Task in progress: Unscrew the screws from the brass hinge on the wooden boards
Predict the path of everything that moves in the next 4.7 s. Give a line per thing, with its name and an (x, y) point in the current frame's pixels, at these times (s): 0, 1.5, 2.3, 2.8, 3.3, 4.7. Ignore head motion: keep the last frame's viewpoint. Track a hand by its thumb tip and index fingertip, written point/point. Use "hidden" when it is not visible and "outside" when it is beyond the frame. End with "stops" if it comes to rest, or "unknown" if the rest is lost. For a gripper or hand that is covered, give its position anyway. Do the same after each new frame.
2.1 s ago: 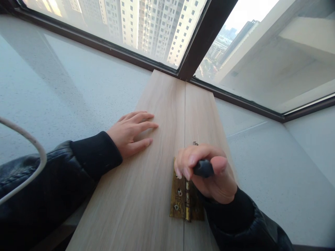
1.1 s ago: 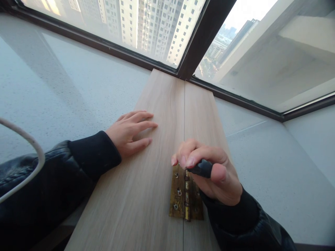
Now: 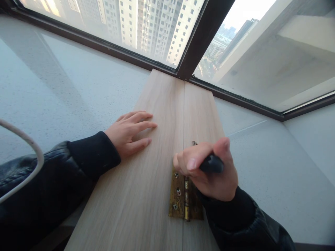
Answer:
black-handled screwdriver: (210, 165) (189, 170) (187, 177) (191, 176) (196, 169) (203, 135)
right hand: (231, 140)/(193, 166) (182, 163)/(189, 176) (198, 170)/(189, 175) (186, 165)/(192, 175) (181, 164)/(191, 169) (195, 139)/(190, 141)

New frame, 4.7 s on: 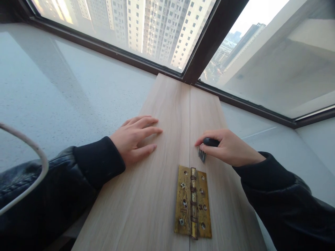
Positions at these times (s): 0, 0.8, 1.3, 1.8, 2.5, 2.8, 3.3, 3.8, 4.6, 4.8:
black-handled screwdriver: (210, 142) (236, 143) (226, 181) (225, 179) (205, 185) (220, 194) (212, 200) (209, 193) (215, 180) (209, 182)
right hand: (201, 146)/(196, 148) (227, 140)/(216, 150) (238, 166)/(223, 196) (247, 173)/(227, 194) (229, 175)/(206, 178) (252, 203)/(219, 189) (242, 177)/(214, 194) (234, 197)/(212, 182) (239, 156)/(208, 182) (242, 183)/(212, 175)

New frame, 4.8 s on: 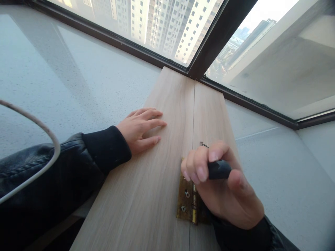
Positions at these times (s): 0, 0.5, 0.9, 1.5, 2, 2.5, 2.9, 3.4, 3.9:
black-handled screwdriver: (217, 170) (217, 168) (213, 164) (228, 177) (225, 176) (218, 170) (216, 171) (216, 165) (220, 160)
right hand: (251, 171)/(220, 164) (244, 173)/(208, 162) (228, 148)/(201, 156) (247, 152)/(225, 172) (257, 156)/(210, 166) (253, 175)/(208, 160) (250, 163)/(203, 157) (245, 170)/(211, 155) (245, 162)/(214, 151)

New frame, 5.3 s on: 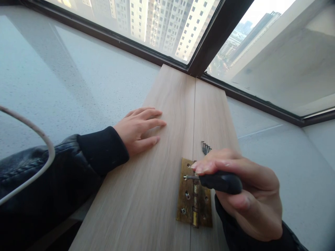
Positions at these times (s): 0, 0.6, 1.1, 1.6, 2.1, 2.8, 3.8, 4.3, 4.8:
black-handled screwdriver: (217, 181) (218, 181) (220, 181) (220, 175) (221, 181) (220, 181) (234, 190) (236, 182) (271, 187)
right hand: (235, 201)/(225, 167) (234, 202)/(231, 169) (226, 203)/(239, 173) (226, 188)/(240, 167) (238, 196)/(232, 168) (228, 201)/(242, 175) (282, 185)/(231, 181) (297, 176)/(231, 178) (217, 181)/(221, 181)

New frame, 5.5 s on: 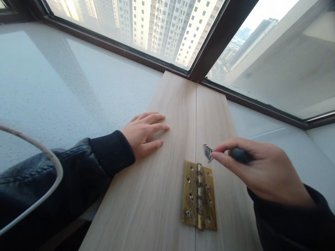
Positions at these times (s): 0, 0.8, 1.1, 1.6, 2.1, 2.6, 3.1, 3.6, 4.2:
black-handled screwdriver: (240, 155) (222, 140) (215, 142) (223, 138) (215, 139) (244, 137) (263, 203) (261, 226) outside
dark metal screw: (210, 160) (199, 148) (200, 149) (203, 147) (204, 148) stops
right hand: (210, 155)/(212, 156) (203, 140)/(204, 141) (201, 143)/(201, 144) (207, 138)/(208, 140) (202, 141)/(202, 143) (235, 129)/(233, 130) (291, 199)/(269, 207) (284, 229)/(256, 232) unknown

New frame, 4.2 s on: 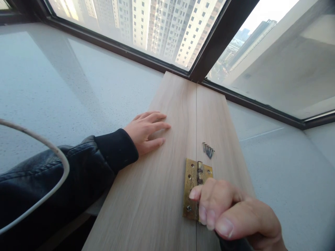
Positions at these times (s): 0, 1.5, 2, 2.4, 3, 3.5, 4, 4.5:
black-handled screwdriver: (234, 245) (244, 248) (236, 241) (244, 245) (246, 235) (247, 238) (248, 239) (275, 240)

